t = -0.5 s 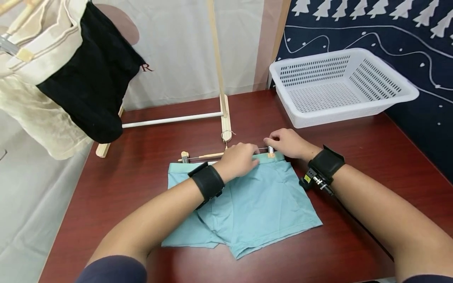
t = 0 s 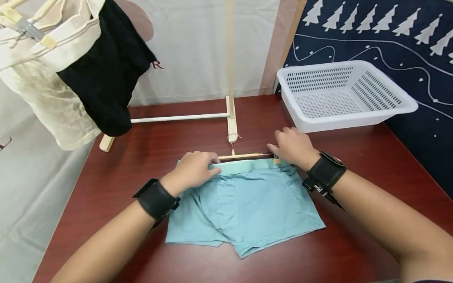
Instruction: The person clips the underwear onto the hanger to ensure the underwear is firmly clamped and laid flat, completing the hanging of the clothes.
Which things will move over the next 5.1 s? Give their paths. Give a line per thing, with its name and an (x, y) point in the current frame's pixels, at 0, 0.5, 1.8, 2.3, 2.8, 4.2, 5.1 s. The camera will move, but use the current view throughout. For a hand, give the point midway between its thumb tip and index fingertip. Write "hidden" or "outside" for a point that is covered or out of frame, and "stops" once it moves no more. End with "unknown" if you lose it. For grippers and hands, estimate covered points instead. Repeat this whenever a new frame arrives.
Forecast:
light teal boxer shorts: (242, 204) (233, 207) (225, 206) (224, 203) (223, 202) (236, 201) hidden
wooden clip hanger: (235, 156) (230, 159) (217, 154) (216, 150) (217, 155) (230, 152) hidden
left hand: (222, 168) (182, 159) (181, 169) (184, 161) (182, 158) (212, 155) unknown
right hand: (273, 145) (204, 157) (189, 152) (186, 145) (186, 146) (221, 51) unknown

